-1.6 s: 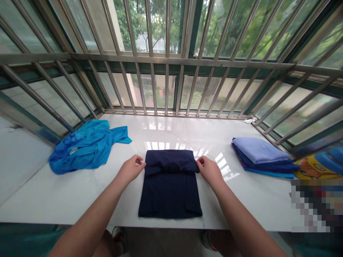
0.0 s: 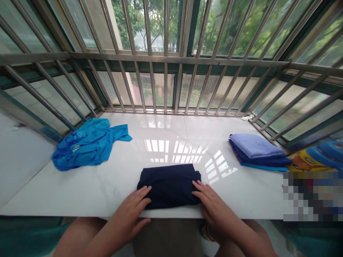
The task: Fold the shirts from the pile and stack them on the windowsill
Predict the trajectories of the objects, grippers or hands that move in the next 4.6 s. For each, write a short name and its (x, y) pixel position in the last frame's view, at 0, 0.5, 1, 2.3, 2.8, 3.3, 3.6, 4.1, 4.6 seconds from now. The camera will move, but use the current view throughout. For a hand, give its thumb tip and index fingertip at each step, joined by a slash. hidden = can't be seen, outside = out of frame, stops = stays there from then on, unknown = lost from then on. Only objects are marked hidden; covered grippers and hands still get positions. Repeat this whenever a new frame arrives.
navy shirt: (169, 186) (169, 187) (171, 154) (173, 187) (250, 150) (251, 143) (263, 142) (261, 145) (261, 145)
left hand: (147, 216)/(154, 205) (152, 171)/(146, 175) (142, 168)/(140, 168) (153, 170)/(150, 177) (219, 139)/(219, 144) (220, 154)/(219, 155) (173, 180)/(175, 181) (97, 190)/(104, 185) (92, 160)/(95, 161)
right hand: (207, 207)/(191, 195) (187, 170)/(191, 172) (201, 166)/(199, 166) (192, 170)/(193, 170) (264, 132)/(269, 137) (251, 136)/(253, 136) (240, 146)/(243, 141) (210, 181)/(213, 167) (195, 209)/(194, 194)

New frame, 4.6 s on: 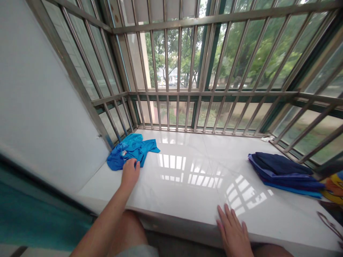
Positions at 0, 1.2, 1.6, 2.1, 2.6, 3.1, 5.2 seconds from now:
bright blue T-shirt with white logo: (133, 151) outside (189, 203) (201, 174) (201, 174) (199, 179) (204, 156)
left hand: (139, 162)/(139, 164) (144, 237)/(145, 251) (162, 167)/(157, 166) unknown
right hand: (219, 220)/(217, 206) outside (230, 174)/(231, 180) (220, 180)/(217, 177) (221, 205)/(219, 201) (225, 208)/(225, 216) (292, 176)/(283, 158)

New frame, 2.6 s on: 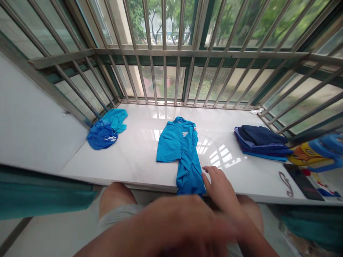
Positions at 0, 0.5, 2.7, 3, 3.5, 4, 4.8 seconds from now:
bright blue T-shirt with white logo: (182, 151) (184, 153) (186, 133) (185, 161) (185, 171) (185, 174) (177, 165)
left hand: (184, 207)/(195, 194) (162, 158)/(163, 152) (128, 111)/(123, 109) unknown
right hand: (202, 174)/(200, 170) (205, 176)/(205, 181) (276, 150)/(272, 132) (232, 206)/(218, 190) (191, 161)/(190, 155) unknown

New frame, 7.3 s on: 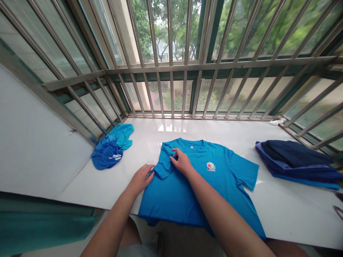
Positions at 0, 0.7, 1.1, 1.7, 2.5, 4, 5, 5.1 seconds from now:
bright blue T-shirt with white logo: (199, 187) (199, 189) (198, 189) (198, 187) (199, 188) (192, 189) stops
left hand: (154, 173)/(156, 167) (152, 174)/(157, 171) (151, 174)/(157, 173) (149, 173)/(155, 168) (155, 172)/(154, 176) (151, 172)/(154, 173) (154, 183)/(159, 174) (153, 184)/(158, 175)
right hand: (171, 156)/(172, 151) (174, 153)/(176, 152) (163, 144)/(165, 145) (161, 178)/(162, 173) (157, 163)/(157, 153) (230, 162)/(228, 158) (239, 182)/(237, 178) (234, 185)/(232, 178)

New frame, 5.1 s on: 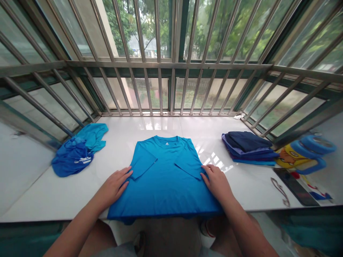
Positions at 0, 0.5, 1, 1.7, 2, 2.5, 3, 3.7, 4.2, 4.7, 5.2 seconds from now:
bright blue T-shirt with white logo: (166, 181) (167, 181) (167, 180) (167, 180) (166, 182) (167, 185) (167, 181) (165, 181) (166, 180) (165, 178) (165, 188)
left hand: (128, 183)/(134, 173) (135, 148)/(134, 148) (139, 144)/(136, 145) (142, 140)/(139, 142) (133, 156)/(131, 156) (137, 157)/(140, 154) (138, 147)/(136, 149) (137, 153)/(137, 155) (134, 148)/(138, 143) (132, 139)/(134, 139) (117, 191)/(126, 184)
right hand: (203, 172)/(202, 167) (192, 149)/(193, 148) (191, 140)/(195, 142) (195, 139)/(195, 139) (202, 153)/(201, 154) (199, 156)/(194, 151) (191, 144)/(189, 143) (187, 152)/(186, 153) (188, 143)/(186, 141) (191, 136)/(189, 136) (203, 185)/(196, 180)

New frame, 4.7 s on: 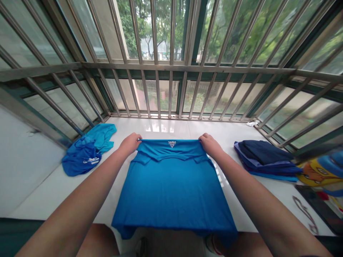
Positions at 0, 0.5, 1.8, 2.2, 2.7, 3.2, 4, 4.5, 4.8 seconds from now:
bright blue T-shirt with white logo: (173, 185) (172, 197) (173, 188) (174, 189) (174, 201) (174, 173) (175, 170) (173, 202) (174, 179)
left hand: (140, 142)/(141, 141) (123, 195)/(132, 188) (134, 191)/(138, 175) (107, 230)/(122, 216) (94, 235)/(103, 224) (132, 156)/(129, 163) (141, 149)/(136, 151) unknown
right hand: (201, 142)/(198, 141) (214, 197)/(206, 191) (203, 187)/(200, 171) (239, 234)/(226, 216) (256, 239)/(244, 228) (214, 158)/(215, 162) (214, 157)/(214, 158) (248, 219)/(249, 222) (217, 164)/(217, 168)

